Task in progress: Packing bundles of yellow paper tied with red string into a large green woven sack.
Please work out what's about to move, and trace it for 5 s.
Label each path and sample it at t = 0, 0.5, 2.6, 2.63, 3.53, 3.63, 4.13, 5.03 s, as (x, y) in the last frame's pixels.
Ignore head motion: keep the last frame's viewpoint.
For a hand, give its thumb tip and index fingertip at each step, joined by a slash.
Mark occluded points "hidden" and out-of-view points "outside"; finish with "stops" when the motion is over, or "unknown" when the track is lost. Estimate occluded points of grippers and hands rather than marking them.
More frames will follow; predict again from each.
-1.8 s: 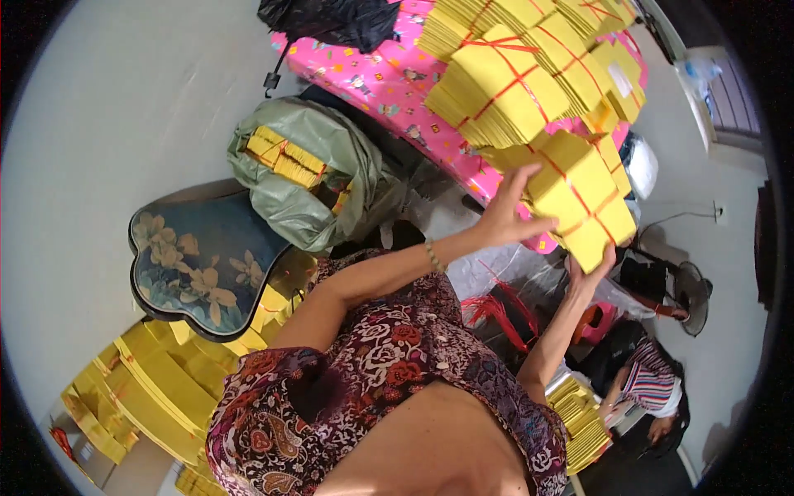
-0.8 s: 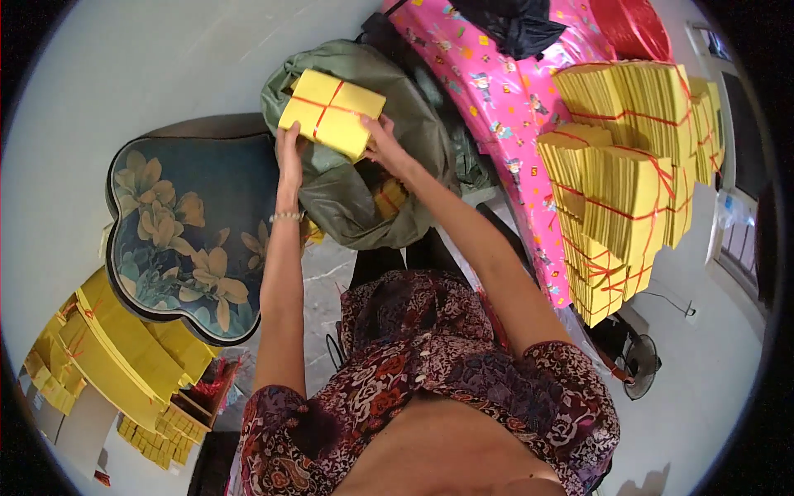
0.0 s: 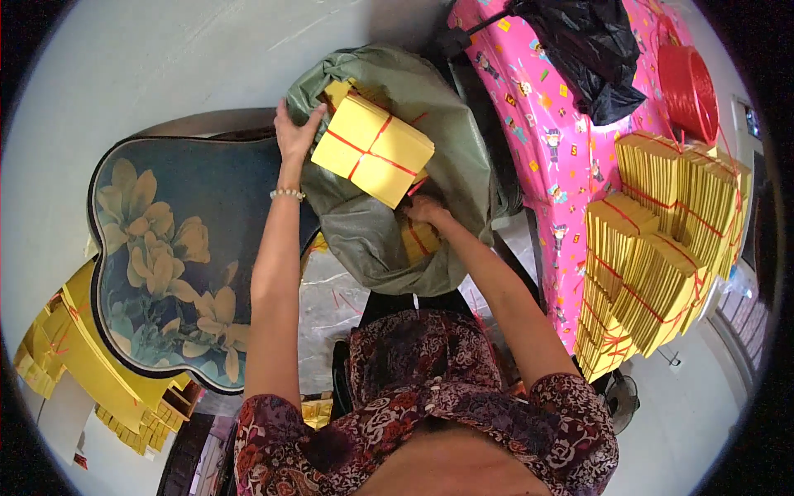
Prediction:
yellow paper bundle tied with red string: (372, 150) (372, 150) (372, 150) (372, 150) (372, 150) (372, 150) (372, 150) (346, 134)
large green woven sack: (387, 171) (382, 169) (363, 153) stops
left hand: (315, 112)/(275, 104) (296, 100)/(290, 95) (382, 208)/(378, 198) (376, 212)/(372, 201) (398, 208)/(398, 202) (401, 208)/(402, 202) (371, 194)/(375, 193) (294, 152)/(294, 149)
right hand: (395, 208)/(404, 194) (373, 192)/(377, 176) (403, 197)/(398, 172) (395, 200)/(388, 174) (350, 196)/(346, 183) (347, 189)/(342, 177) (397, 180)/(390, 170) (370, 139)/(400, 96)

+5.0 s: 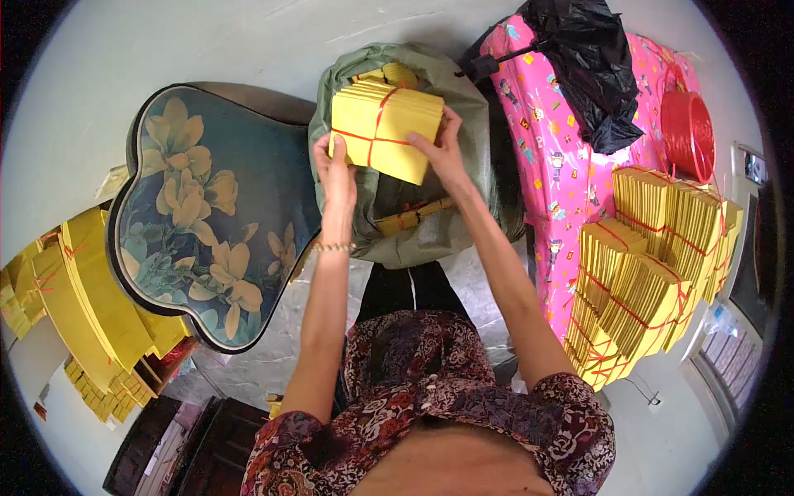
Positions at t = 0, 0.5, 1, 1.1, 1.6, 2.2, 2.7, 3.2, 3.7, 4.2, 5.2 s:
yellow paper bundle tied with red string: (386, 130) (434, 173) (404, 199) (397, 193) (392, 181) (389, 175) (396, 179) (400, 192) (402, 203) (404, 204) (395, 201)
left hand: (337, 135)/(336, 134) (366, 199)/(375, 196) (343, 179)/(356, 177) (334, 183)/(351, 181) (377, 216)/(355, 203) (389, 215)/(367, 198) (396, 216)/(372, 195) (394, 219)/(368, 195) (389, 224)/(367, 199) (364, 193)/(364, 189) (356, 190)/(372, 189)
right hand: (409, 136)/(438, 107) (461, 189)/(500, 128) (413, 204)/(401, 139) (399, 198)/(383, 138) (386, 190)/(357, 141) (412, 216)/(419, 159) (415, 217)/(412, 198) (427, 219)/(417, 202) (423, 215)/(415, 204) (370, 178)/(378, 154) (431, 188)/(431, 176)

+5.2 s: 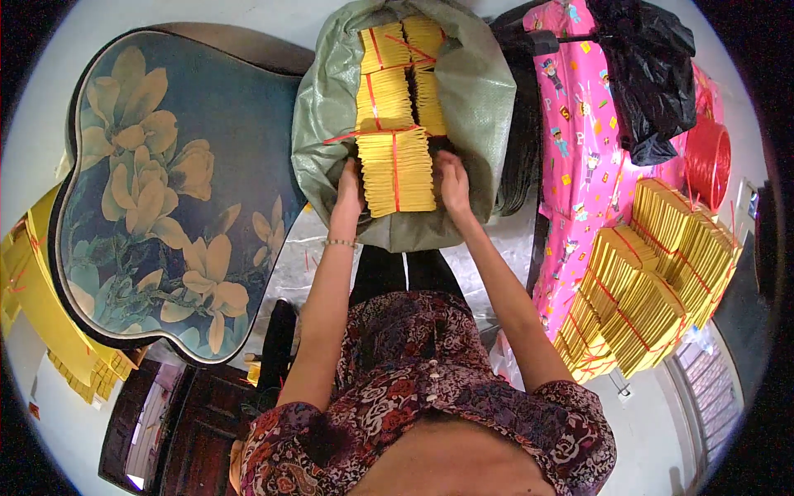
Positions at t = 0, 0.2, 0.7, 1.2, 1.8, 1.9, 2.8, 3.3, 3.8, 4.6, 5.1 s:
yellow paper bundle tied with red string: (396, 171) (390, 172) (395, 171) (400, 172) (390, 173) (390, 172) (384, 166) (379, 167) (396, 172) stops
left hand: (352, 157)/(369, 156) (360, 175)/(371, 169) (386, 203)/(383, 183) (378, 177)/(383, 171) (349, 133)/(365, 133) (348, 133)/(366, 132) (374, 156)/(364, 152) (380, 150)/(362, 146) (370, 159)/(359, 147) (666, 251)/(659, 218) (643, 295)/(646, 273)
right hand: (440, 162)/(441, 148) (418, 187)/(412, 164) (420, 194)/(420, 166) (434, 180)/(426, 160) (368, 160)/(377, 142) (373, 154)/(381, 132) (405, 148)/(407, 139) (401, 144)/(406, 137) (427, 194)/(428, 181) (615, 335)/(611, 313) (624, 338)/(621, 307)

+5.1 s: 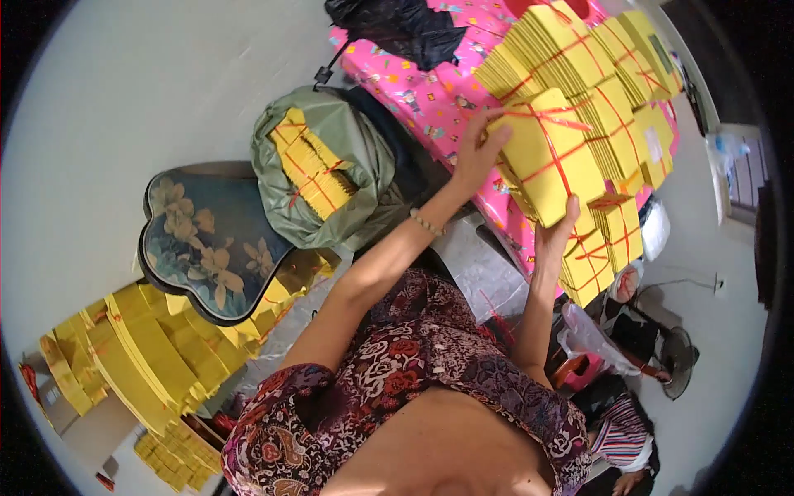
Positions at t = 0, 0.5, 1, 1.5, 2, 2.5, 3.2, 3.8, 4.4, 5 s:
yellow paper bundle with knotted red string: (546, 154) (429, 136) (317, 147) (350, 166) (342, 166) (346, 167) (349, 176) (349, 181) (338, 176) (353, 178)
large green woven sack: (325, 167) (325, 167) (335, 166) (332, 167) (334, 165) (334, 167) (339, 169) (341, 167) (321, 160) (313, 153)
left hand: (509, 132)/(506, 117) (342, 168)/(343, 151) (404, 191)/(394, 174) (405, 186)/(396, 178) (412, 200)/(390, 188) (387, 196)/(385, 197) (389, 197)/(385, 196) (398, 186)/(387, 186) (367, 215)/(369, 211) (340, 168)/(330, 167)
right hand: (577, 198)/(563, 178) (490, 148)/(471, 143) (350, 139)/(341, 150) (371, 153)/(384, 128) (363, 160)/(350, 127) (360, 177)/(322, 150) (363, 183)/(319, 164) (367, 189)/(322, 173) (371, 194)/(328, 171) (370, 144)/(362, 160)

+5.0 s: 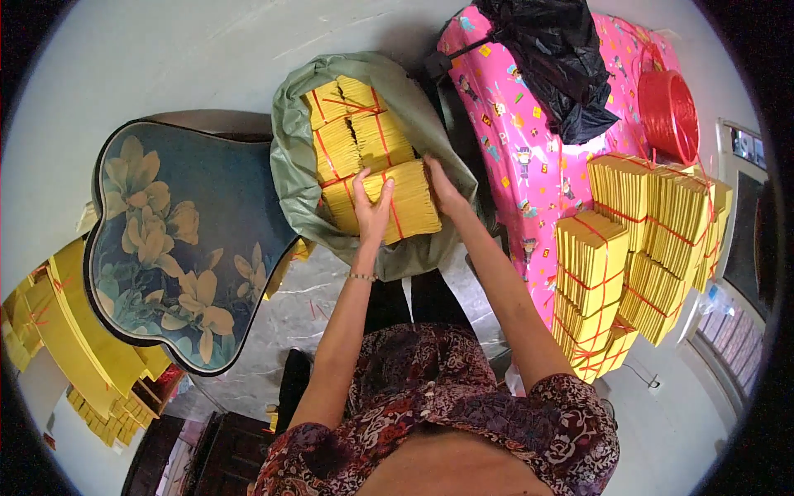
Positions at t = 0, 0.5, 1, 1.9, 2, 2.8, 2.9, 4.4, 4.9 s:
left hand: (390, 180)/(372, 169) (389, 174)/(370, 168) (399, 180)/(371, 159) (414, 191)/(389, 168) (419, 192)/(395, 168) (437, 190)/(404, 181) (433, 188)/(401, 182) (404, 216)/(376, 177) (403, 208)/(379, 168)
right hand: (425, 155)/(404, 166) (415, 153)/(393, 163) (426, 163)/(416, 166) (391, 156)/(396, 144) (396, 155)/(402, 144) (397, 146)/(402, 136) (396, 147)/(402, 137) (403, 197)/(425, 168) (403, 189)/(422, 160)

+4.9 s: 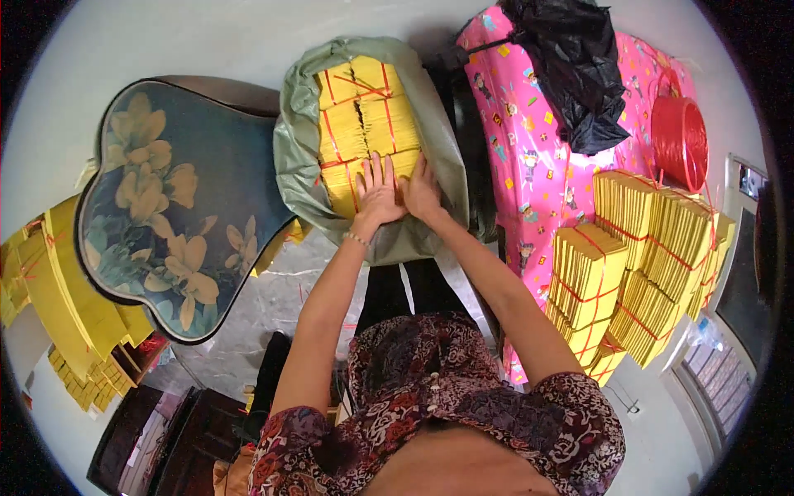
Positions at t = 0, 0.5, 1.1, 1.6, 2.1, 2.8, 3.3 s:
large green woven sack: (370, 149) (371, 148) (359, 147) (355, 139) (355, 137) (370, 149) (363, 145)
left hand: (401, 197)/(382, 154) (326, 148)/(271, 148) (274, 168)/(275, 160) (300, 83)/(270, 73) (288, 99)/(282, 84) (324, 104)/(332, 83) (337, 156)/(349, 130)
right hand: (403, 178)/(426, 150) (428, 133)/(463, 105) (455, 129)/(459, 103) (384, 68)/(391, 39) (413, 99)/(400, 76) (350, 144)/(353, 127) (370, 167)/(376, 146)

